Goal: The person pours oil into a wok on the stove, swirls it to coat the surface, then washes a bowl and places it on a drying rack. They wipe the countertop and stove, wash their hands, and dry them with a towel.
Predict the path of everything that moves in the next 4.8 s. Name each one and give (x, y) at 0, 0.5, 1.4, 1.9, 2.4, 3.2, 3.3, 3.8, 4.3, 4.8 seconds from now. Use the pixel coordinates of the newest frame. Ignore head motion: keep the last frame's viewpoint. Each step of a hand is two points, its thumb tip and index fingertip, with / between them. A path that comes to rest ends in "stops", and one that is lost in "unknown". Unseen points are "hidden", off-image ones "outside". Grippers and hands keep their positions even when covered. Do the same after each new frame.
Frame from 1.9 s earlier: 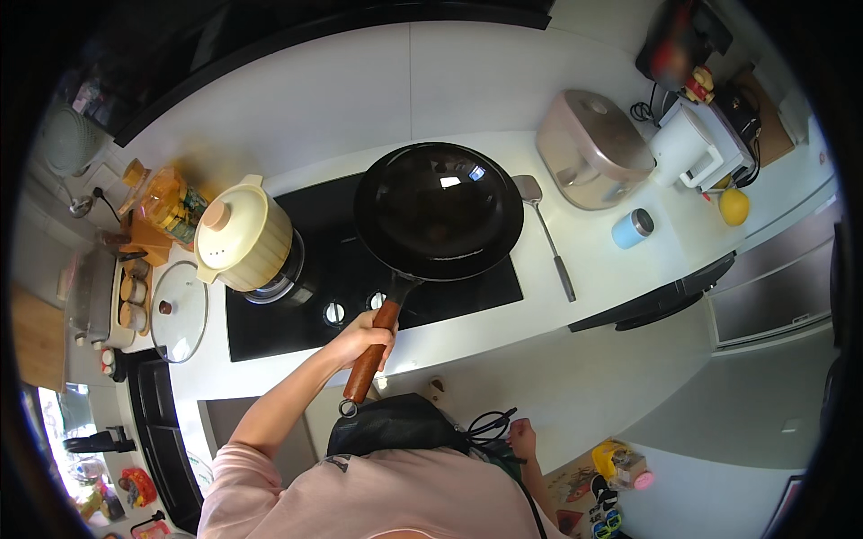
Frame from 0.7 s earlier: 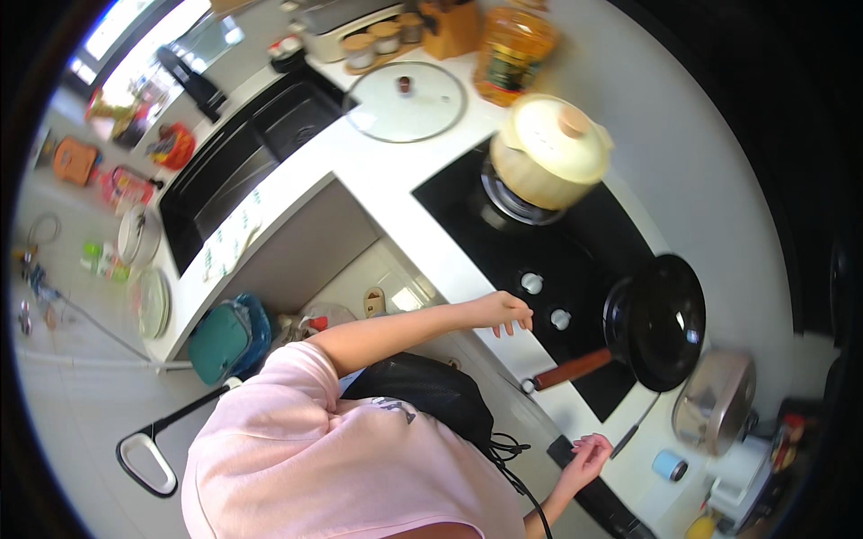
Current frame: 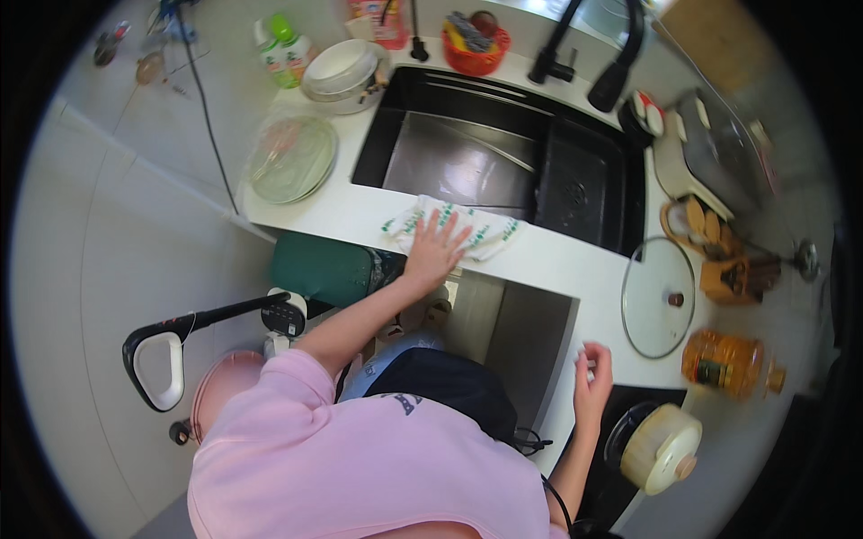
white cloth with green print: (452, 230) (364, 218) (377, 220) stops
clear plastic container: (285, 155) (285, 155) (274, 148) (267, 160) (253, 164) (278, 160) stops
stack of pale green plates: (295, 159) (295, 159) (295, 159) (295, 159) (317, 169) (503, 148) (510, 144) (511, 151) (506, 160) (512, 155)
large black gooseneck faucet spout: (623, 40) (623, 40) (623, 40) (623, 40) (623, 40) (623, 40) (623, 40) (623, 40) (623, 40) outside
left hand: (461, 253)/(469, 226) (352, 254)/(347, 224) (267, 164)/(271, 190) (255, 187)/(258, 192) (232, 199)/(246, 198) (264, 185)/(264, 194) (261, 191)/(253, 201) (478, 168)/(471, 171) (468, 162)/(454, 141) (473, 158)/(459, 141)
right hand: (579, 358)/(584, 348) (399, 255)/(381, 232) (298, 148)/(297, 128) (343, 151)/(353, 133) (352, 169)/(353, 174) (552, 166)/(551, 168) (556, 154)/(560, 152) (553, 140)/(558, 143) (592, 143)/(596, 135) (591, 91)/(580, 75)

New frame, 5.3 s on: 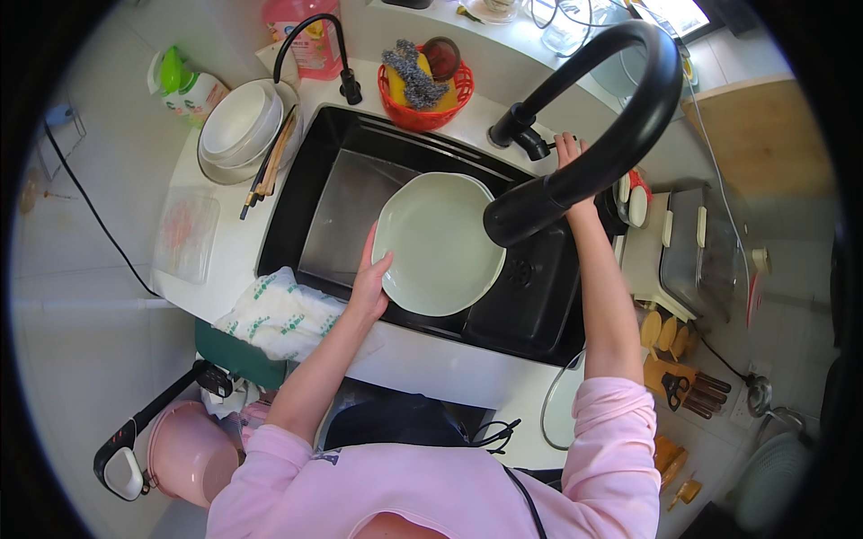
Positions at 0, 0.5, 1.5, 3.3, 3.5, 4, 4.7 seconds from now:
left hand: (393, 251)/(383, 222) (392, 246)/(381, 215) (375, 227)/(372, 210) (390, 231)/(391, 218) (399, 238)/(396, 219) (397, 260)/(391, 222) (404, 261)/(396, 222)
right hand: (555, 162)/(558, 134) (417, 244)/(434, 208) (491, 236)/(496, 233) (507, 250)/(493, 242) (507, 248)/(497, 241) (407, 251)/(415, 212) (477, 259)/(476, 231)

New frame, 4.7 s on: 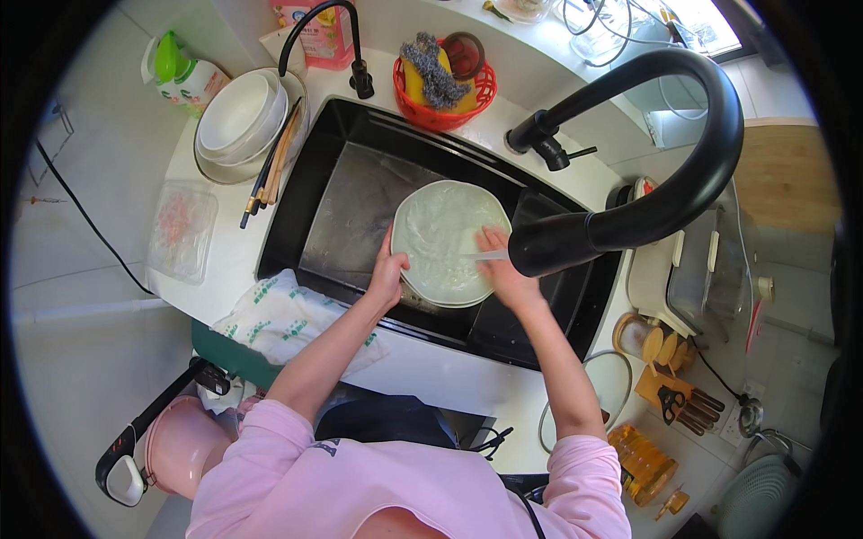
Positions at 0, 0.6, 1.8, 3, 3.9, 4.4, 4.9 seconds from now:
stack of pale green plates: (452, 244) (433, 246) (372, 248) (361, 233) (382, 230) stops
left hand: (408, 265)/(400, 223) (391, 268)/(382, 232) (339, 222)/(387, 208) (318, 215)/(347, 184) (336, 205)/(370, 177) (336, 211)/(372, 181) (336, 215)/(371, 185)
right hand: (482, 265)/(483, 236) (555, 136)/(582, 127) (511, 310)/(520, 287) unknown

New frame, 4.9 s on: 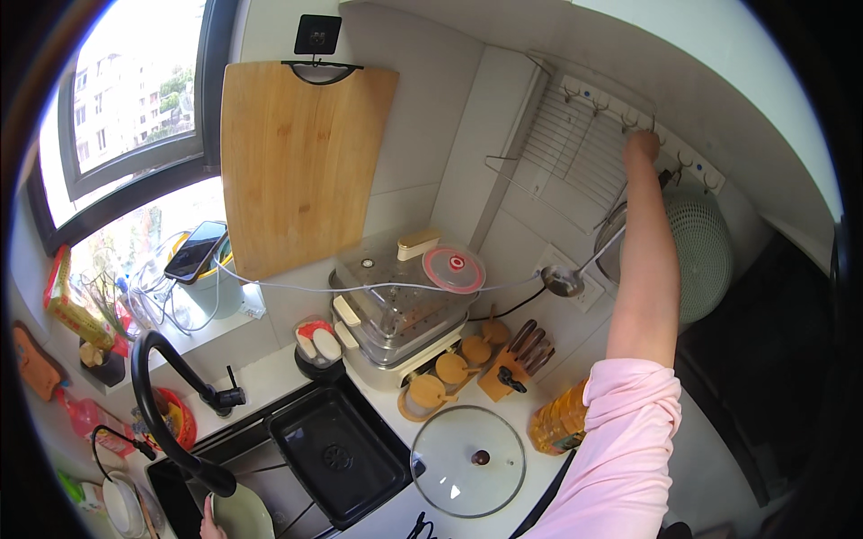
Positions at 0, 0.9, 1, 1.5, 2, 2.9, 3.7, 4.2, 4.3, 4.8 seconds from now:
stack of pale green plates: (241, 515) (230, 531) (233, 533) (231, 532) (233, 530) (232, 528) (265, 513) (340, 450) (338, 448) (323, 468)
metal wire drying rack: (573, 148) (383, 406) (356, 468) (342, 449) (331, 446) (342, 454) (321, 462) stops
left hand: (211, 526)/(206, 497) (205, 538)/(195, 507) (208, 538)/(198, 508) outside/(195, 512) outside/(196, 514) outside/(198, 510) outside/(224, 510) (351, 479)/(352, 469) stops
right hand: (636, 129)/(637, 135) (502, 345)/(495, 349) (433, 385)/(427, 391) (359, 387)/(357, 400) (392, 414)/(383, 420) (395, 464)/(394, 458) (304, 492)/(300, 471) (356, 422)/(337, 398) (347, 421)/(331, 398) (289, 453)/(287, 424)

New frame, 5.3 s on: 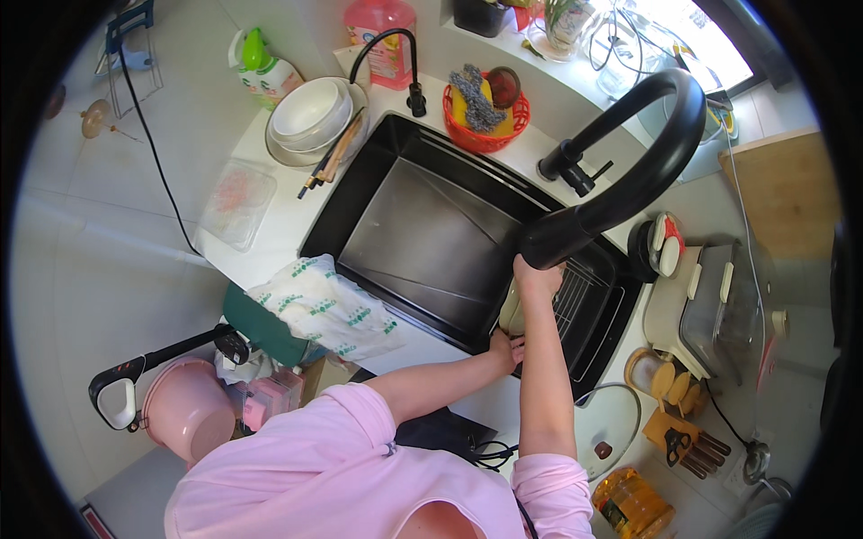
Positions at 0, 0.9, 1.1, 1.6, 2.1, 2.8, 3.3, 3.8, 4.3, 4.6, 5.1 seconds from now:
stack of pale green plates: (516, 305) (535, 285) stops
bunch of black and wooden chopsticks: (334, 152) (338, 157) (333, 158) (466, 332) (549, 365) (503, 339) (511, 340) stops
stack of white bowls: (311, 115) (311, 115) (311, 115) (311, 115) (311, 115) (311, 115) (313, 115) (316, 116) (296, 107) (319, 174) (434, 268)
left hand: (503, 329)/(519, 331) (332, 140)/(363, 156) (346, 151)/(354, 154) (400, 360)/(409, 345) (475, 315)/(482, 308) (387, 275)/(392, 270) (281, 126)/(272, 128) (295, 130)/(284, 108) (277, 133)/(268, 106) (303, 202)/(292, 164) (425, 255)/(455, 253)
right hand: (520, 250)/(558, 244) (480, 287)/(509, 268) (454, 297)/(474, 277) (423, 332)/(414, 334) (542, 357)/(549, 357) (503, 346)/(520, 332) (463, 277)/(466, 254) (329, 106)/(344, 118) (316, 119)/(348, 91) (324, 210)/(390, 155) (414, 287)/(474, 259)

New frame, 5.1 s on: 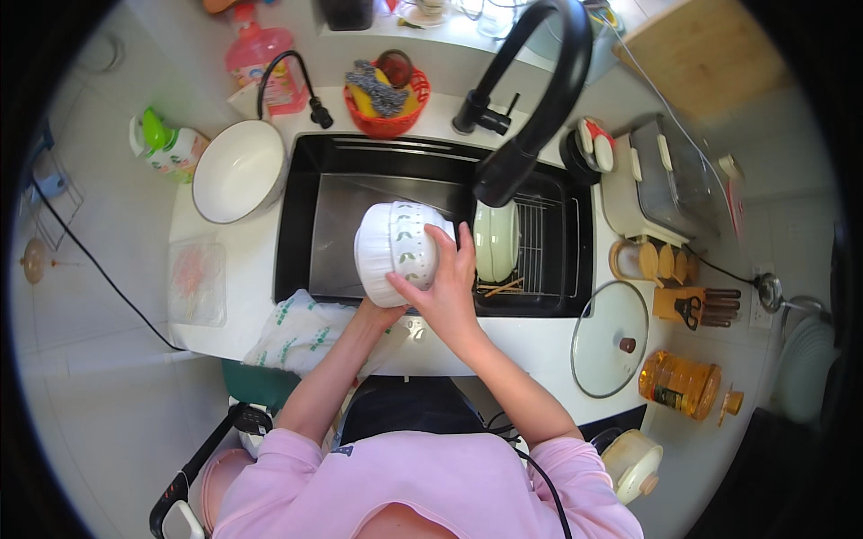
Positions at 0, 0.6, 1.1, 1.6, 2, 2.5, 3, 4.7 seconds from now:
white cloth with green print: (317, 336) (317, 336) (317, 336) (317, 336) (317, 336) (317, 336) (329, 337) (538, 402)
stack of white bowls: (403, 253) (462, 252) (554, 236) (531, 237) (527, 235) (534, 230) stops
left hand: (388, 247)/(413, 234) (450, 241)/(471, 233) (539, 246)/(550, 247) (525, 244)/(536, 244) (515, 246)/(528, 242) (527, 266)/(529, 270) (333, 344)/(302, 318) (503, 300)/(507, 292)
right hand: (394, 277)/(436, 228) (467, 283)/(525, 230) (559, 238)/(586, 218) (532, 228)/(556, 214) (525, 225)/(556, 213) (534, 229)/(561, 216) (411, 343)/(390, 329) (533, 391)/(554, 380)

